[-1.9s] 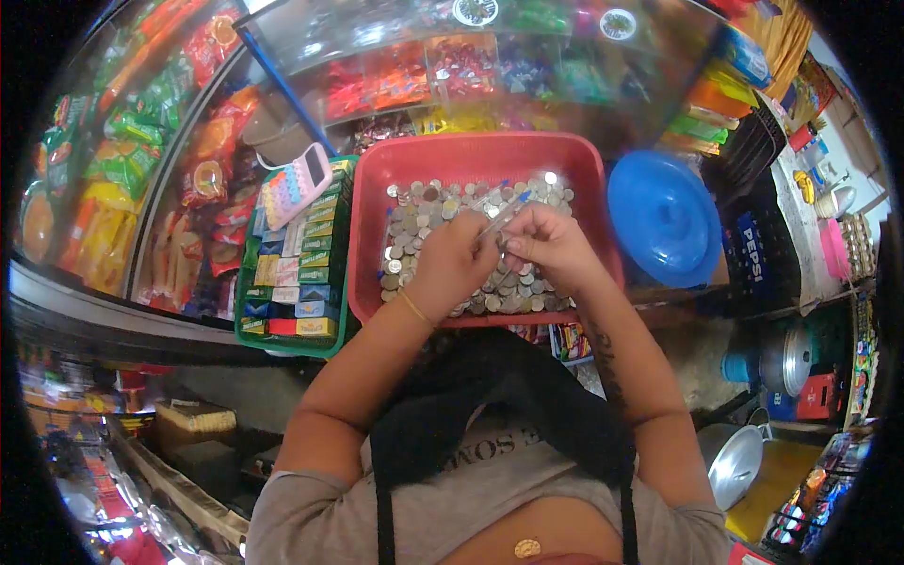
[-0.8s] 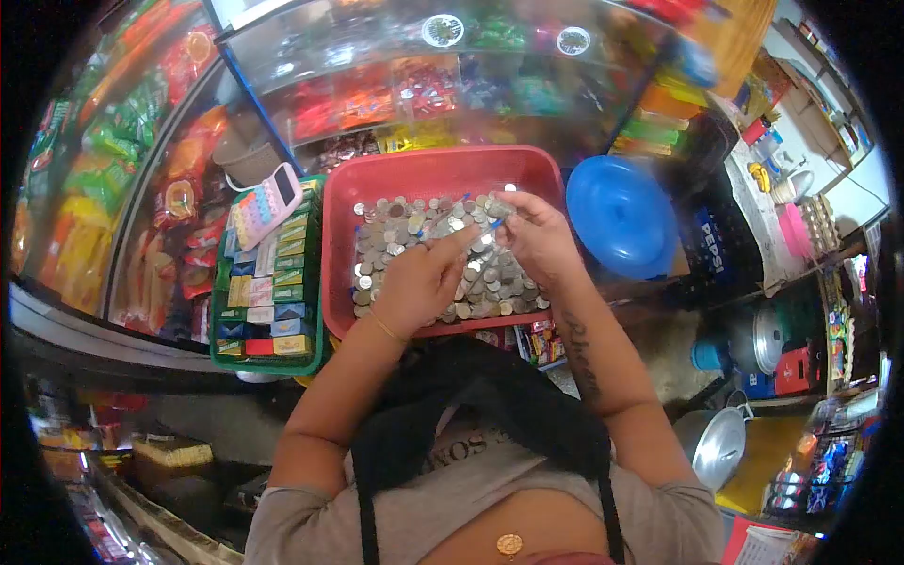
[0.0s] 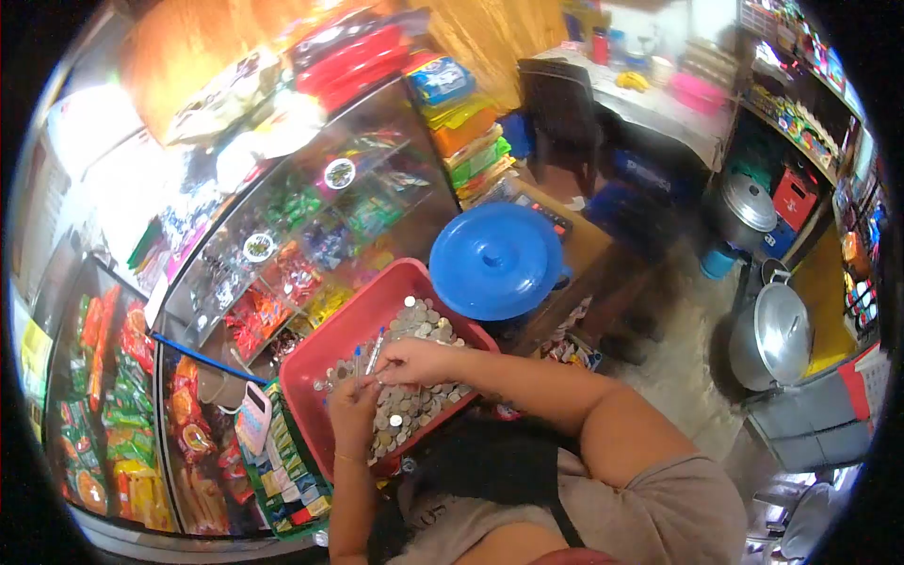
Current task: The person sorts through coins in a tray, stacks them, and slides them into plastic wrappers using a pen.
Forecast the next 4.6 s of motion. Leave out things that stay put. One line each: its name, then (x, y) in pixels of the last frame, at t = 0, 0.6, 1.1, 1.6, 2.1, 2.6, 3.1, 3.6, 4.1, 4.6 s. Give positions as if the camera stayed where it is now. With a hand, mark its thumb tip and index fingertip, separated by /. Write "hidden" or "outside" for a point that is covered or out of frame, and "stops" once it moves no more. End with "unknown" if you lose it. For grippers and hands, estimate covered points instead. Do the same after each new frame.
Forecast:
clear pen with blue tip: (373, 357) (383, 358) (358, 338) (381, 341) (384, 337) (362, 337) (367, 340) (350, 330) (362, 359) (379, 355)
clear plastic wrapper with stacked coins: (379, 373) (386, 365) (386, 324) (397, 306) (393, 322) (384, 343) (384, 345) (378, 343) (371, 354) (389, 358)
left hand: (376, 385)/(373, 381) (379, 378)/(377, 369) (363, 356)/(363, 343) (383, 364)/(376, 336) (387, 358)/(376, 331) (377, 353)/(380, 348) (382, 355)/(378, 348) (373, 349)/(375, 343) (377, 367)/(377, 362) (388, 363)/(383, 361)
right hand: (383, 384)/(382, 383) (384, 377)/(380, 374) (388, 335)/(378, 318) (399, 317)/(389, 298) (393, 329)/(387, 314) (390, 356)/(378, 343) (388, 353)/(383, 340) (388, 335)/(388, 343) (380, 350)/(381, 354) (387, 357)/(390, 361)

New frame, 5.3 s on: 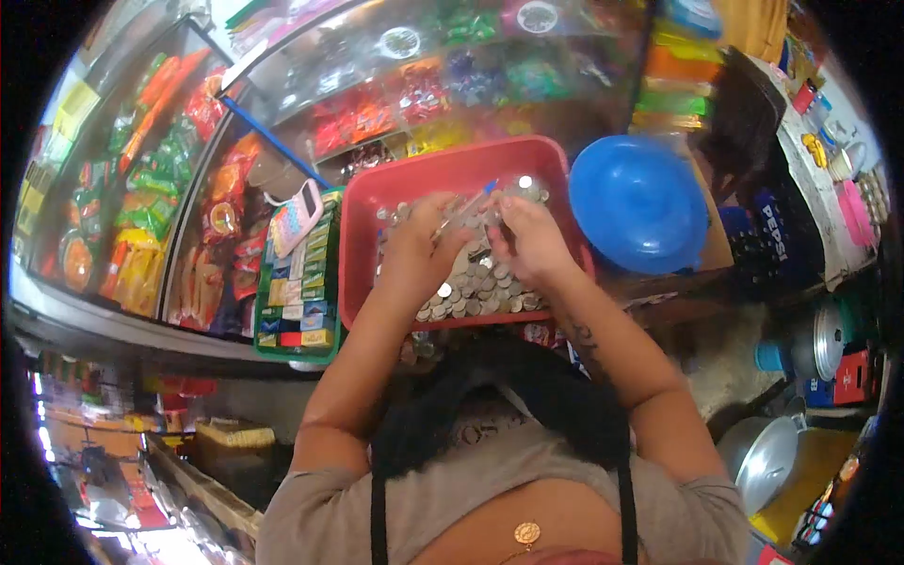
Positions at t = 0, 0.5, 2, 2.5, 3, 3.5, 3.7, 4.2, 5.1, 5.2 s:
clear pen with blue tip: (468, 208) (473, 228) (495, 208) (495, 207) (499, 199) (509, 197) (526, 187) (425, 168) (478, 182) (478, 181)
clear plastic wrapper with stacked coins: (490, 213) (497, 205) (500, 210) (516, 217) (519, 211) (521, 209) (538, 198) (477, 235) (487, 211) (489, 209)
left hand: (459, 221)/(460, 201) (462, 242)/(473, 220) (494, 222)/(498, 204) (492, 229)/(494, 206) (496, 216)/(498, 191) (503, 213)/(506, 188) (514, 203)/(521, 179) (426, 181)/(431, 164) (475, 216)/(475, 219) (482, 216)/(485, 218)
right hand: (503, 200)/(488, 210) (508, 202)/(497, 196) (488, 214)/(489, 219) (500, 227)/(503, 229) (506, 214)/(509, 205) (512, 209)/(514, 203) (528, 201)/(531, 194) (480, 247)/(477, 231) (487, 222)/(486, 213) (489, 220)/(487, 214)

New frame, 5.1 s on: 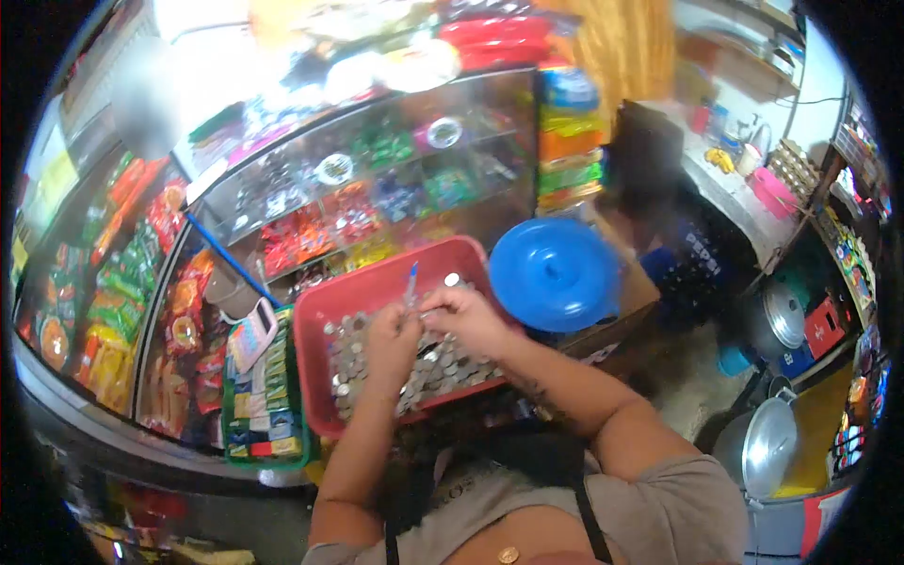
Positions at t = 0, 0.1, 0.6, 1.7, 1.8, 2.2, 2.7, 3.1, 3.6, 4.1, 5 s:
clear pen with blue tip: (411, 287) (411, 286) (427, 294) (410, 294) (407, 290) (425, 297) (422, 295) (413, 290) (415, 288) (431, 302) (417, 317)
clear plastic wrapper with stacked coins: (422, 311) (424, 309) (432, 312) (438, 306) (446, 295) (432, 305) (438, 308) (437, 295) (436, 299) (438, 301) (446, 292)
left hand: (413, 317)/(414, 320) (419, 316)/(422, 318) (425, 318)/(422, 311) (421, 313)/(417, 313) (416, 314)/(413, 314) (426, 317)/(425, 313) (425, 317)/(421, 312) (428, 313)/(424, 311) (424, 313)/(425, 309) (428, 317)/(423, 324) (416, 335)/(415, 311)
right hand: (424, 320)/(422, 312) (425, 318)/(423, 313) (432, 319)/(426, 314) (441, 309)/(446, 301) (442, 305)/(447, 298) (433, 309)/(442, 308) (436, 309)/(430, 297) (440, 317)/(438, 305) (440, 321)/(435, 306) (436, 315)/(432, 319) (457, 287)/(447, 278)

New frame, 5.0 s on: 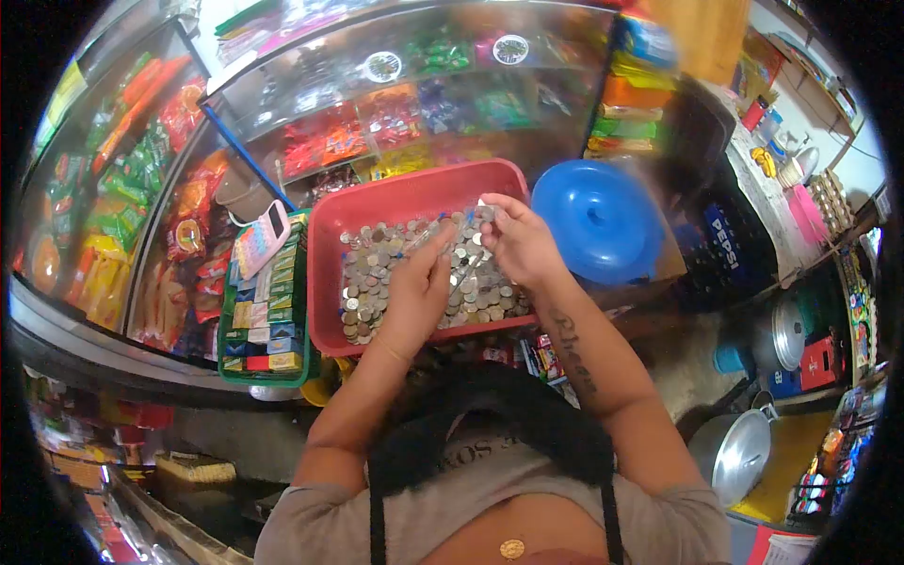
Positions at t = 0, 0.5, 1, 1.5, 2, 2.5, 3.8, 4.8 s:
clear pen with blue tip: (452, 236) (466, 238) (472, 213) (449, 200) (498, 245) (456, 234) (454, 245) (465, 217)
clear plastic wrapper with stacked coins: (484, 215) (480, 226) (481, 224) (464, 219) (477, 226) (470, 228) (482, 218) (465, 234)
left hand: (447, 256)/(450, 229) (461, 254)/(467, 231) (466, 235)/(464, 228) (455, 233)/(462, 238) (477, 256)/(472, 252) (453, 224)/(443, 233) (444, 268)/(448, 240) (469, 243)/(468, 223)
right hand: (498, 211)/(488, 200) (489, 223)/(479, 225) (476, 234)/(471, 218) (467, 240)/(465, 224) (475, 243)/(471, 239) (475, 229)/(480, 245) (491, 212)/(482, 208) (463, 239)/(451, 227)

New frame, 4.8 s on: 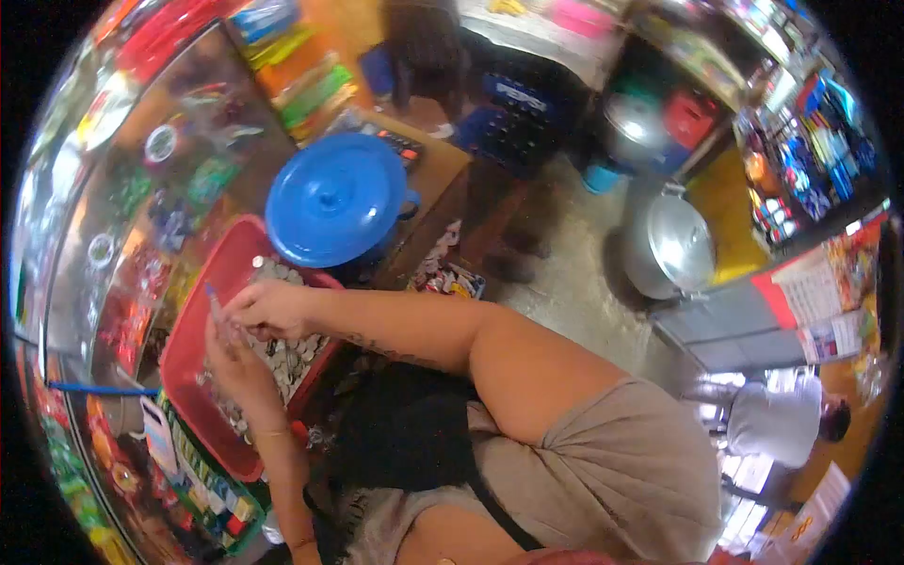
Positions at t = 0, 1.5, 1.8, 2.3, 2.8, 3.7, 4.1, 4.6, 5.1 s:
clear pen with blue tip: (218, 309) (189, 325) (206, 315) (232, 343) (224, 338) (225, 307) (219, 307) (230, 308) (226, 302)
clear plastic wrapper with stacked coins: (233, 318) (223, 322) (236, 300) (245, 288) (245, 286) (231, 313) (227, 308) (239, 311) (238, 311)
left hand: (235, 326)/(226, 310) (206, 337)/(215, 339) (214, 337)/(208, 322) (242, 366)/(230, 341) (235, 358)/(221, 336) (233, 332)/(226, 330) (236, 324)/(233, 323) (240, 329)/(233, 327) (241, 323)/(240, 319)
right hand: (236, 323)/(227, 319) (236, 325)/(224, 324) (240, 308)/(221, 293) (254, 302)/(238, 288) (252, 296)/(239, 276) (242, 322)/(234, 319) (239, 312)/(233, 305) (248, 325)/(238, 321) (244, 320)/(236, 318)

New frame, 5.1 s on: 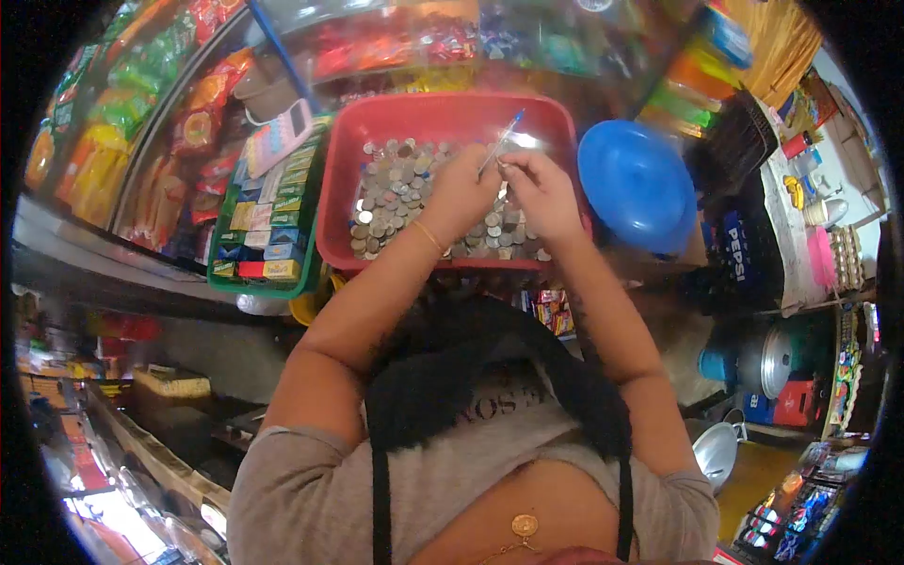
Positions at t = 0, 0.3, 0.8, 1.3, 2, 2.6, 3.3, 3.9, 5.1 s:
clear pen with blue tip: (501, 140) (492, 125) (495, 176) (501, 182) (509, 175) (515, 167) (494, 139) (485, 142) (471, 122)
clear plastic wrapper with stacked coins: (506, 158) (510, 153) (522, 154) (533, 155) (534, 153) (534, 152) (509, 159) (515, 153) (522, 143)
left hand: (495, 166)/(492, 162) (481, 160)/(489, 151) (479, 199)/(490, 173) (482, 206)/(493, 183) (497, 199)/(502, 172) (508, 192)/(506, 175) (493, 168)/(490, 163) (486, 160)/(480, 159) (477, 138)/(481, 131)
right hand: (507, 170)/(500, 161) (517, 169)/(509, 151) (523, 167)/(519, 137) (529, 170)/(527, 142) (527, 166)/(537, 134) (527, 160)/(540, 148) (503, 175)/(500, 162) (514, 177)/(512, 160) (526, 161)/(524, 146)

